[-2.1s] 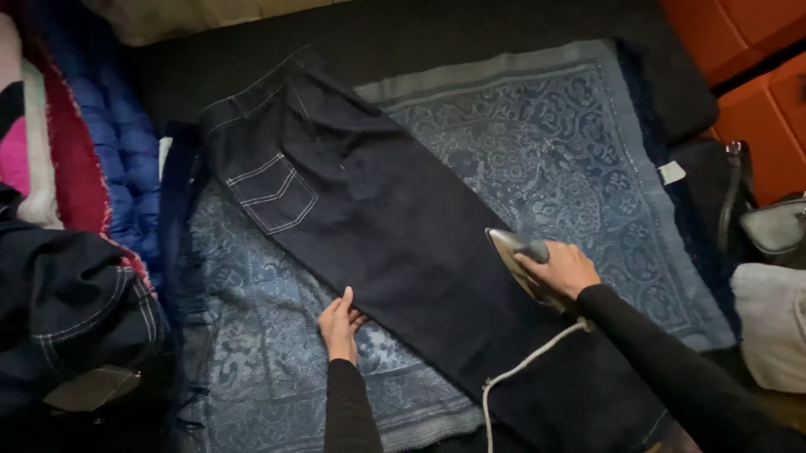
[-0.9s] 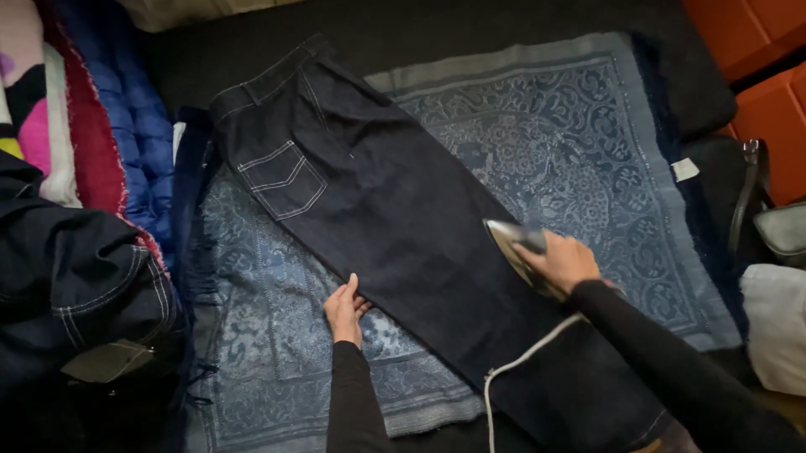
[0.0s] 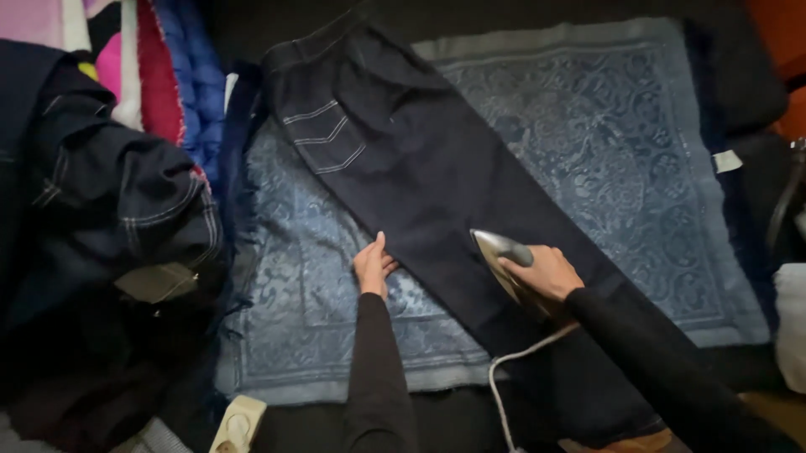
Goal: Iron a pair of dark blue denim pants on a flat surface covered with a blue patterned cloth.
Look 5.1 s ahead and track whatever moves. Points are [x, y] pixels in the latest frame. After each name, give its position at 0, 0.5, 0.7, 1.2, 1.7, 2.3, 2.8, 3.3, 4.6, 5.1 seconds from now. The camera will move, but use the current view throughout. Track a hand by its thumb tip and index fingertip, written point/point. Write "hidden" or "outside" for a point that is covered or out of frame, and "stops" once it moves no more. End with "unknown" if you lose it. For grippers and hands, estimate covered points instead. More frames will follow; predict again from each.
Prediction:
silver and red corded iron: [513, 271] [450, 248] [442, 278] [413, 269] [425, 280] [423, 285] [482, 331] [465, 302] [592, 269] [651, 286]
dark blue denim pants: [453, 214] [453, 214] [453, 214] [453, 214] [453, 214] [453, 214] [453, 214] [453, 214] [453, 214] [474, 214]
left hand: [380, 234]/[390, 238] [390, 301]/[398, 301] [485, 399]/[480, 400] [530, 440]/[518, 452] [422, 424]/[419, 431] outside/[430, 440] [416, 421]/[417, 410] [424, 391]/[425, 382] [472, 316]/[454, 316] [487, 267]/[503, 266]
right hand: [502, 262]/[511, 260] [433, 234]/[448, 233] [426, 266]/[437, 261] [396, 263]/[413, 256] [408, 274]/[427, 264] [405, 281]/[423, 271] [463, 327]/[484, 318] [446, 298]/[466, 289] [584, 249]/[606, 253] [646, 262]/[651, 259]

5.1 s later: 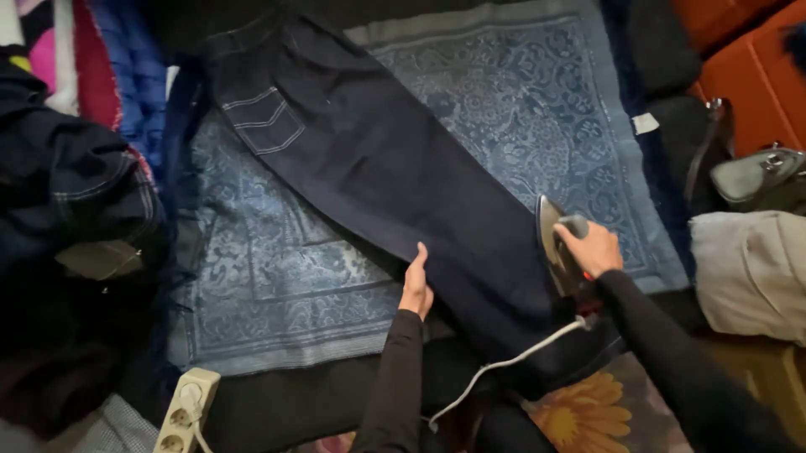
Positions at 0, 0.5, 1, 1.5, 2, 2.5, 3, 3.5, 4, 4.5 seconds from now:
silver and red corded iron: [564, 249] [499, 262] [438, 205] [433, 191] [447, 198] [448, 196] [430, 169] [420, 140] [442, 176] [439, 183]
dark blue denim pants: [409, 195] [410, 196] [390, 185] [378, 175] [387, 178] [389, 165] [380, 171] stops
left hand: [419, 242]/[437, 242] [340, 154]/[357, 152] [344, 196]/[336, 196] [301, 133]/[329, 131] [341, 179]/[349, 168] [351, 164]/[358, 155] [340, 206]/[328, 185] [328, 185]/[330, 194] [327, 183]/[330, 192] [321, 179]/[325, 190]
right hand: [556, 227]/[565, 225] [490, 244]/[503, 241] [421, 191]/[445, 188] [416, 173]/[438, 175] [434, 183]/[457, 189] [436, 182]/[461, 189] [418, 153]/[444, 157] [405, 116]/[431, 118] [425, 162]/[449, 162] [419, 162]/[438, 166]

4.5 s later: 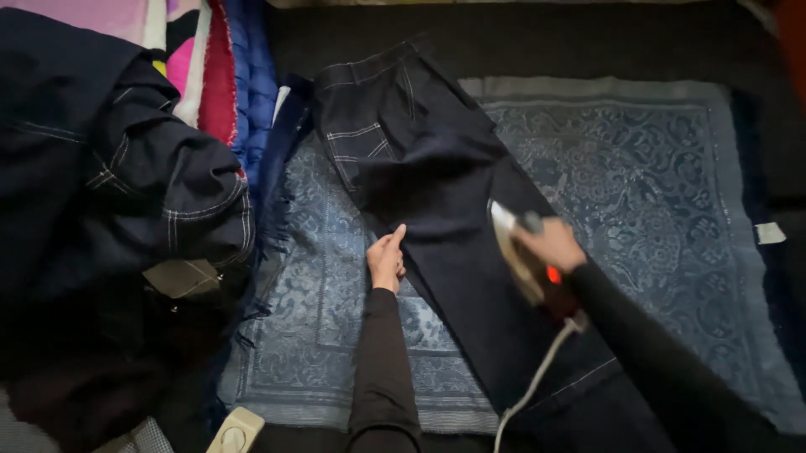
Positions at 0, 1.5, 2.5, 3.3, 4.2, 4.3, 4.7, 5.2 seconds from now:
silver and red corded iron: [528, 257] [412, 270] [429, 301] [440, 312] [497, 378] [505, 384] [481, 320] [537, 309]
left hand: [402, 228]/[402, 240] [383, 331]/[326, 312] [387, 331]/[325, 310] [388, 331]/[326, 310] [387, 329]/[327, 307] [386, 328]/[326, 306] [387, 328]/[327, 305] [478, 330]/[453, 290]
right hand: [512, 231]/[527, 237] [396, 254]/[417, 251] [414, 293]/[434, 289] [429, 300]/[450, 299] [485, 375]/[510, 374] [492, 381]/[514, 377] [471, 304]/[497, 310] [529, 293]/[556, 301]

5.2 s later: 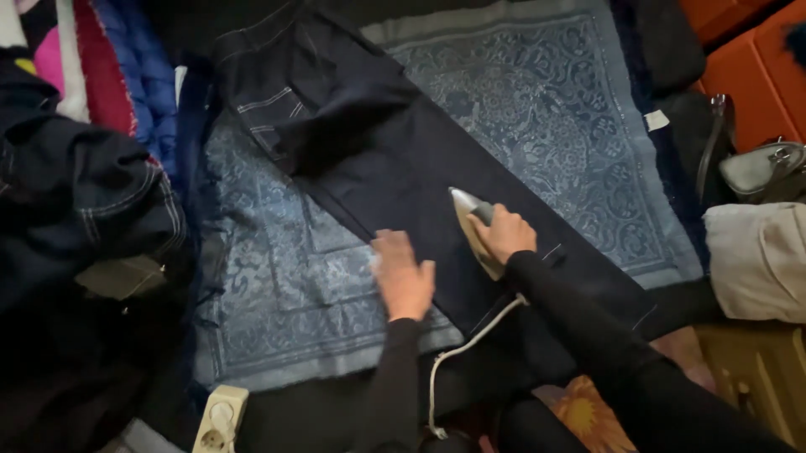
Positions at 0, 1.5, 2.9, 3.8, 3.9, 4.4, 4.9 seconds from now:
silver and red corded iron: [480, 230] [523, 241] [450, 303] [481, 286] [497, 275] [515, 262] [523, 267]
left hand: [430, 263]/[398, 232] [453, 266]/[424, 234] [448, 416]/[446, 410] [469, 326]/[448, 296] [468, 328]/[446, 296] [470, 333]/[447, 301] [509, 386]/[489, 376]
right hand: [469, 217]/[495, 219] [526, 228]/[548, 230] [434, 327]/[455, 316] [477, 292]/[498, 289] [490, 278]/[511, 278] [511, 267]/[528, 260] [529, 299]/[541, 279]

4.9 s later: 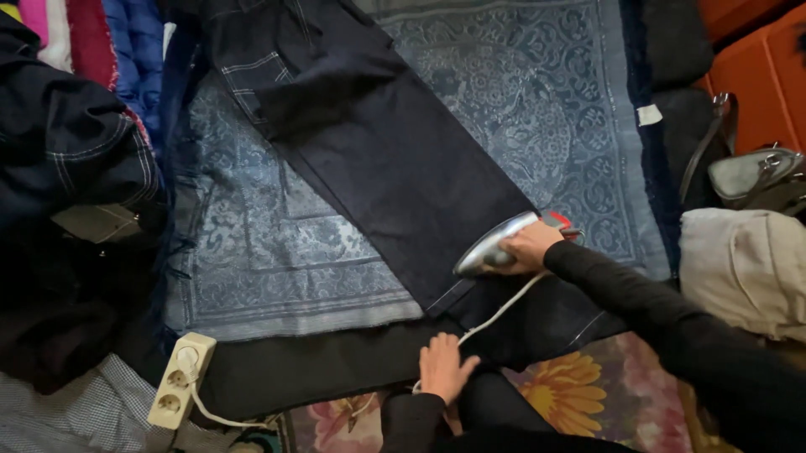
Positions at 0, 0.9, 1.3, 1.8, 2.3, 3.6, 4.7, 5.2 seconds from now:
silver and red corded iron: [506, 247] [286, 258] [296, 258] [287, 274] [287, 274] [287, 274] [487, 250] [447, 219]
dark blue denim pants: [403, 166] [403, 166] [403, 166] [420, 167] [402, 162] [431, 205] [454, 171] [443, 169]
left hand: [473, 356]/[454, 345] [262, 450]/outside [429, 304]/[417, 297] [432, 256]/[436, 255] unknown
right hand: [499, 272]/[513, 254] [276, 302]/[275, 285] [288, 306]/[291, 283] [366, 282]/[365, 265] [578, 311]/[594, 322] [306, 352]/[322, 303] [465, 243]/[488, 242] [414, 207]/[440, 201]

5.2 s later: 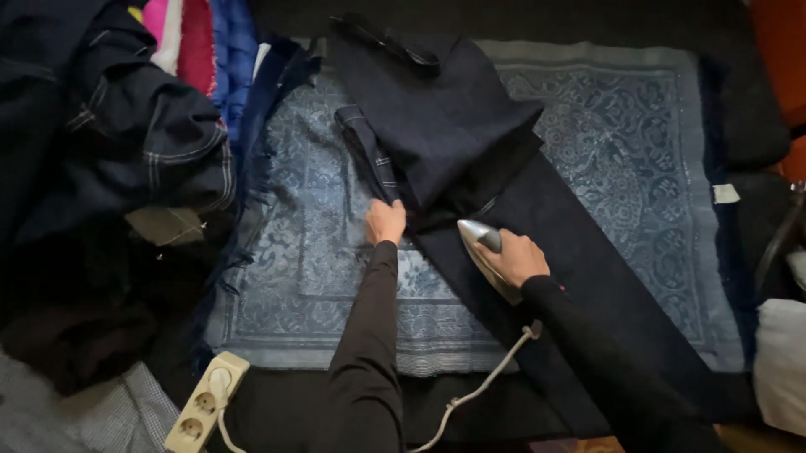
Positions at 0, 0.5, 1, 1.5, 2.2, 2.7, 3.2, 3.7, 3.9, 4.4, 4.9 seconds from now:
silver and red corded iron: [491, 259] [472, 268] [422, 223] [463, 278] [530, 231] [517, 191] [506, 163] [501, 143] [499, 142] [551, 222] [526, 184]
dark blue denim pants: [514, 214] [513, 214] [514, 224] [514, 224] [502, 193] [500, 205] [488, 207] [488, 205] [487, 204] [504, 218] [499, 216]
left hand: [400, 204]/[384, 207] [405, 204]/[389, 192] [326, 201]/[325, 199] [378, 239]/[374, 235] [544, 134]/[548, 126] [433, 159]/[431, 158] [446, 218]/[436, 219] [464, 240]/[445, 229] [466, 241]/[445, 229] [437, 283]/[424, 272] [448, 276]/[449, 274]
right hand: [478, 246]/[501, 244] [452, 252]/[476, 254] [398, 209]/[422, 211] [452, 277]/[467, 265] [536, 199]/[560, 206] [527, 154]/[548, 164] [508, 127]/[531, 132] [497, 103]/[520, 105] [498, 103]/[520, 104] [552, 193]/[566, 193] [527, 151]/[548, 153]

